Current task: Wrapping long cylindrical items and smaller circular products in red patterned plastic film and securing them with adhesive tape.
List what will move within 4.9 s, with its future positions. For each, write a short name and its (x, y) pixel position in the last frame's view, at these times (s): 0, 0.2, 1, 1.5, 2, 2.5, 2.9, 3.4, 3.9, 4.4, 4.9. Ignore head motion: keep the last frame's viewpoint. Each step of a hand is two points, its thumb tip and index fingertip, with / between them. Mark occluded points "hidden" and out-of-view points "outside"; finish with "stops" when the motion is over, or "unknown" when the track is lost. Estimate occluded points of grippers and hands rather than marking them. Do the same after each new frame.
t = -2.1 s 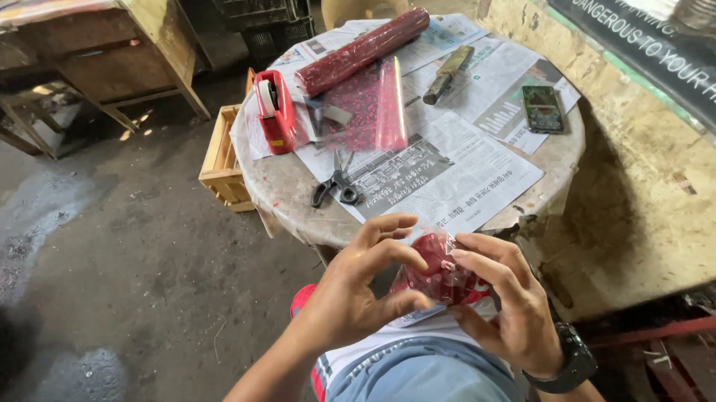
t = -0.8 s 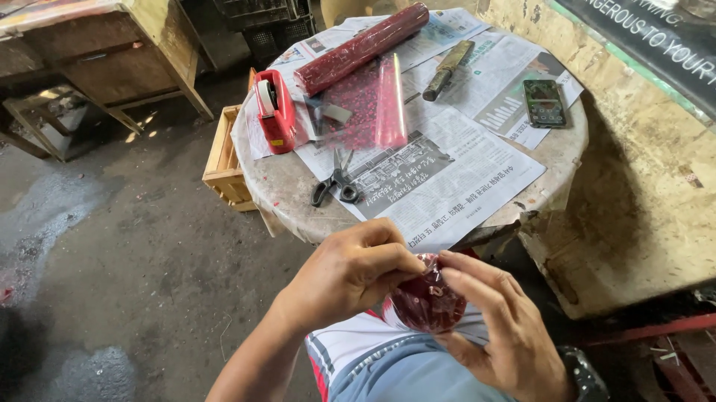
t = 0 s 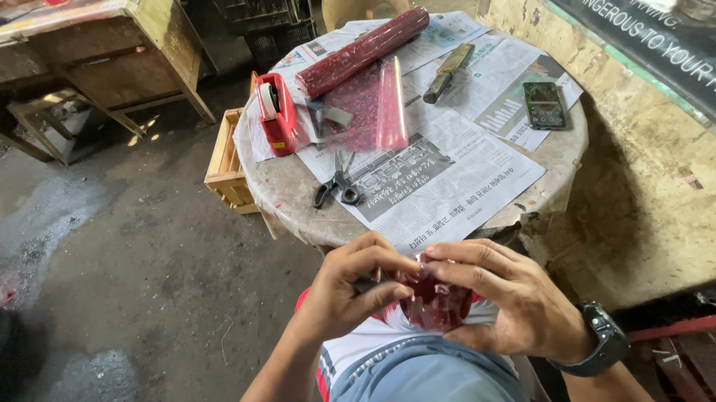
red cylindrical candle wrapped in patterned film: (435, 297) (436, 300) (436, 293) (439, 292) (448, 295) (452, 292) (450, 290) (449, 300) (452, 305) (461, 300) (460, 307)
left hand: (409, 290)/(414, 267) (417, 284)/(416, 280) (442, 324)/(405, 304) (403, 318)/(442, 320) (435, 299)/(433, 297) (439, 296)/(430, 283) (443, 303)/(437, 236) (430, 286)/(434, 271) (440, 286)/(430, 282) (442, 313)/(445, 293) (446, 297)/(439, 301)
right hand: (440, 330)/(431, 271) (442, 336)/(430, 272) (442, 337)/(431, 273) (441, 334)/(433, 271) (445, 328)/(444, 273) (436, 332)/(447, 262) (431, 310)/(444, 269) (428, 315)/(439, 276) (439, 314)/(443, 281) (447, 299)/(447, 287) (449, 323)/(450, 284)

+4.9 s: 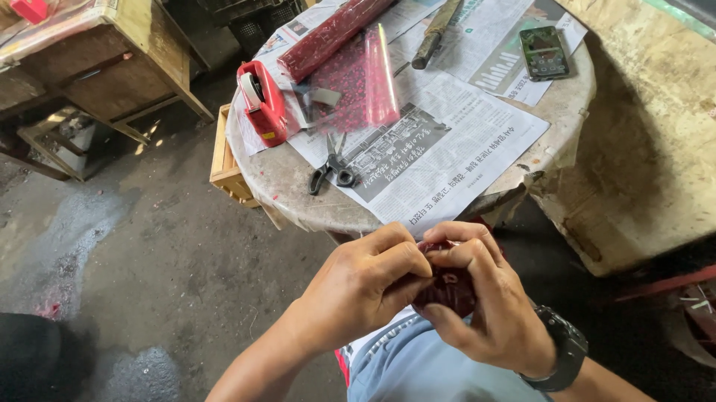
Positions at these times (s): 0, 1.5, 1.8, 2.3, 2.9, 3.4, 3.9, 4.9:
red cylindrical candle wrapped in patterned film: (446, 285) (450, 270) (442, 267) (446, 270) (444, 276) (450, 269) (454, 273) (421, 242)
left hand: (430, 276)/(422, 281) (427, 261)/(418, 253) (425, 258)/(423, 231) (430, 260)/(428, 256) (432, 263)/(422, 256) (435, 257)/(432, 254) (439, 264)/(439, 264) (259, 101)/(254, 105)
right hand: (437, 302)/(435, 262) (441, 274)/(443, 266) (442, 267)/(440, 262) (442, 270)/(444, 258) (445, 270)/(447, 270) (451, 263)/(449, 264) (457, 266)/(457, 266) (447, 254)/(450, 259)

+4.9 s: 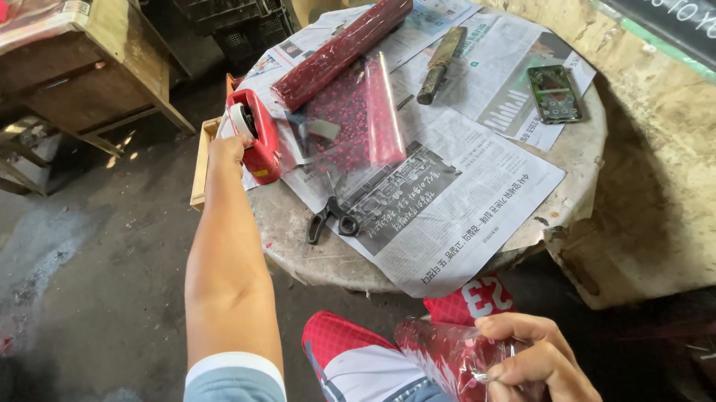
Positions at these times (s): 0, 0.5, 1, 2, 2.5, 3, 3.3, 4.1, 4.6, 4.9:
red cylindrical candle wrapped in patterned film: (461, 357) (453, 350) (444, 342) (509, 389) (533, 394) (534, 401) (543, 400) (533, 399) outside outside
strip of clear adhesive tape: hidden (246, 161) (249, 172) outside outside outside (527, 401) (526, 382) (519, 388) (515, 392)
left hand: (251, 140)/(245, 144) (247, 168)/(257, 169) (250, 173)/(259, 181) outside outside outside outside outside/(537, 389) outside/(501, 304) outside/(504, 352)
right hand: (493, 375)/(502, 391) (484, 366)/(489, 376) (473, 354)/(484, 368) (512, 384)/(513, 385) (522, 384)/(522, 387) outside/(521, 397) (527, 397)/(527, 392) (531, 401)/(525, 400) outside outside/(523, 400)

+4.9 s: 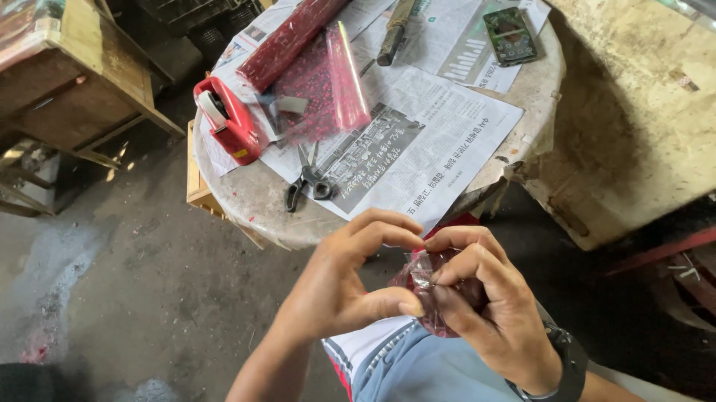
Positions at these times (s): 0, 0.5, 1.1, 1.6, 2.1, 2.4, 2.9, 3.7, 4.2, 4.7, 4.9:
red cylindrical candle wrapped in patterned film: (439, 290) (446, 300) (443, 304) (436, 309) (442, 308) (445, 300) (429, 290) (396, 260) (377, 263) (362, 260) (359, 256)
left hand: (418, 304)/(417, 246) (436, 260)/(428, 261) (441, 261)/(422, 261) (450, 263)/(433, 258) (445, 251)/(443, 240) (406, 250)/(410, 243) (419, 351)/(399, 271) (397, 310)/(382, 236) (365, 306)/(386, 232) (191, 120)/(202, 130) (214, 114)/(212, 140)
right hand: (440, 291)/(441, 286) (447, 292)/(446, 289) (452, 297)/(455, 282) (435, 348)/(438, 310) (432, 352)/(454, 262) (432, 354)/(434, 254) (422, 347)/(412, 241) (373, 303)/(405, 214) (356, 305)/(352, 218) (375, 275)/(356, 245) (376, 262)/(356, 245)

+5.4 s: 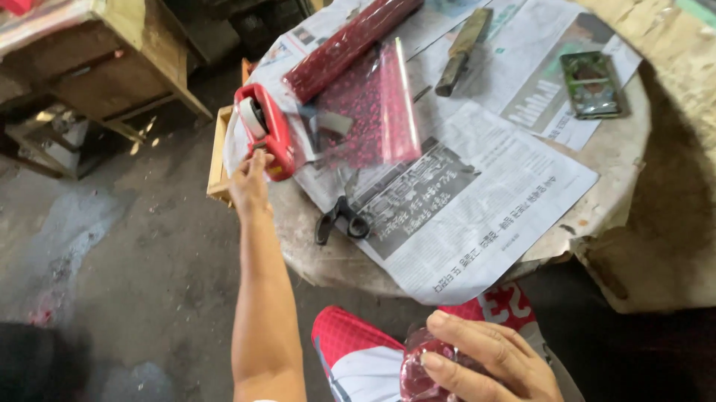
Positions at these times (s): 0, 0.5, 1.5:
red cylindrical candle wrapped in patterned film: (431, 366) (448, 401) outside
strip of clear adhesive tape: (260, 147) (262, 205) outside
left hand: (258, 151)/(270, 157) (256, 213)/(269, 214) outside
right hand: (449, 392)/(430, 361) outside/(430, 365) outside/(459, 365)

